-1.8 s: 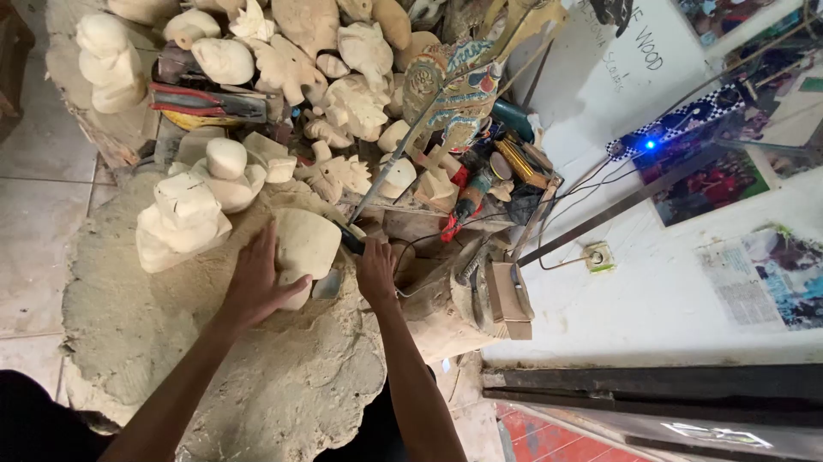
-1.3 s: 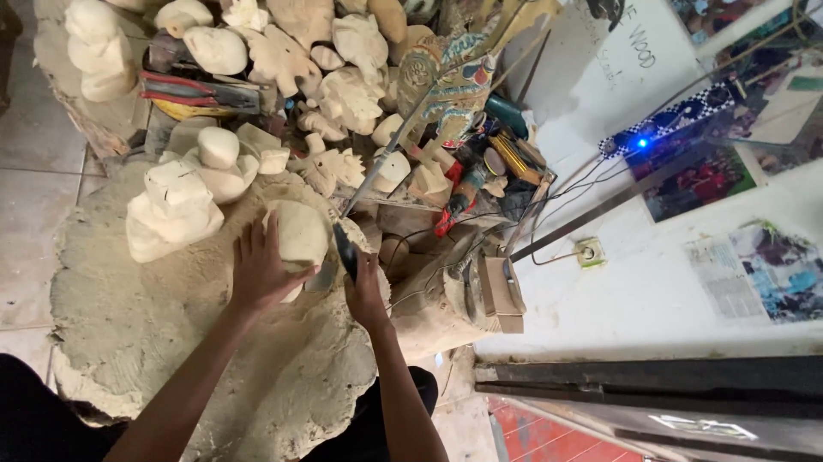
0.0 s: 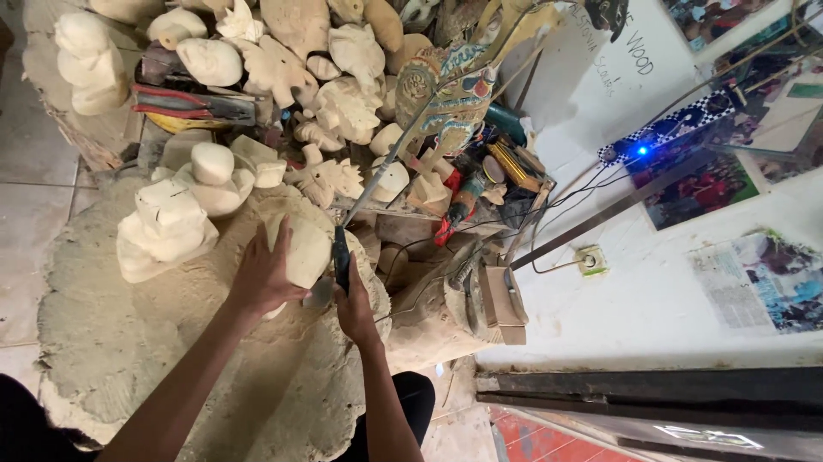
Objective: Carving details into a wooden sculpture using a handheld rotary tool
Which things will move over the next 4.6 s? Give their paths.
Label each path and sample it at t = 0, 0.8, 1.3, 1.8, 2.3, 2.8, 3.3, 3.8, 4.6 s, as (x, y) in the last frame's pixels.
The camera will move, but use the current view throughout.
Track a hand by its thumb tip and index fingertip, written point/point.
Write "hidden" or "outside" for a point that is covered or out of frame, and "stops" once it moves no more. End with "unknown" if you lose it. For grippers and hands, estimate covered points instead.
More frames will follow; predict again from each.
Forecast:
pale rounded wooden sculpture: (298, 254) (295, 249) (297, 242) stops
black handheld rotary tool: (342, 261) (342, 267) (346, 269) (338, 269) stops
left hand: (314, 295)/(286, 215) (300, 292)/(270, 217) (292, 286)/(294, 229) (299, 275)/(292, 219) (294, 275)/(289, 218) stops
right hand: (337, 283)/(354, 251) (335, 275)/(341, 264) (341, 274)/(349, 267) (333, 269)/(335, 263) stops

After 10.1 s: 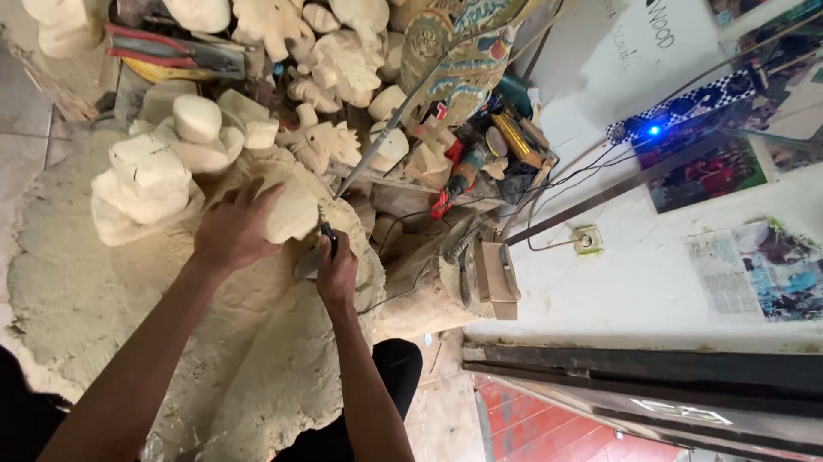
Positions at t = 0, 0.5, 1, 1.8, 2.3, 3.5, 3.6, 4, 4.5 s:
right hand: (326, 236)/(327, 236) (323, 238)/(323, 235) (318, 241)/(320, 236) (327, 237)/(326, 236) (329, 236)/(328, 234) (322, 238)/(324, 233) (324, 239)/(323, 234) (319, 241)/(322, 236) (310, 246)/(314, 239)

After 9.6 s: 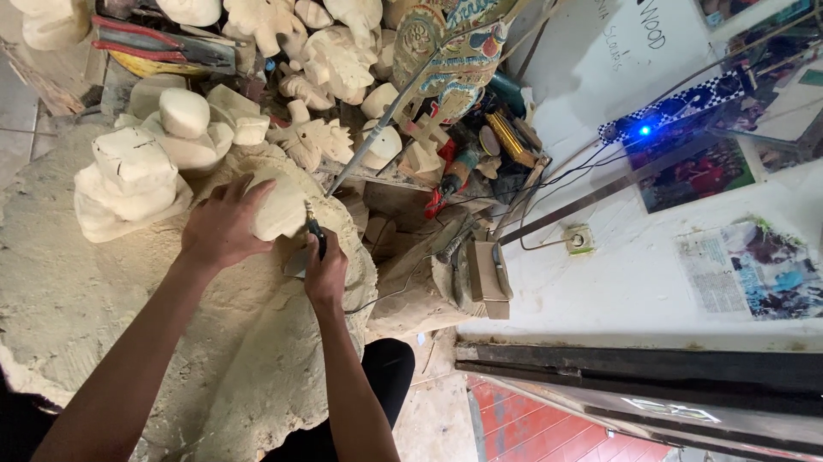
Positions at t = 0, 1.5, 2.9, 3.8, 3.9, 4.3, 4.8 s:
left hand: (272, 243)/(276, 183) (284, 243)/(251, 165) (287, 239)/(252, 175) stops

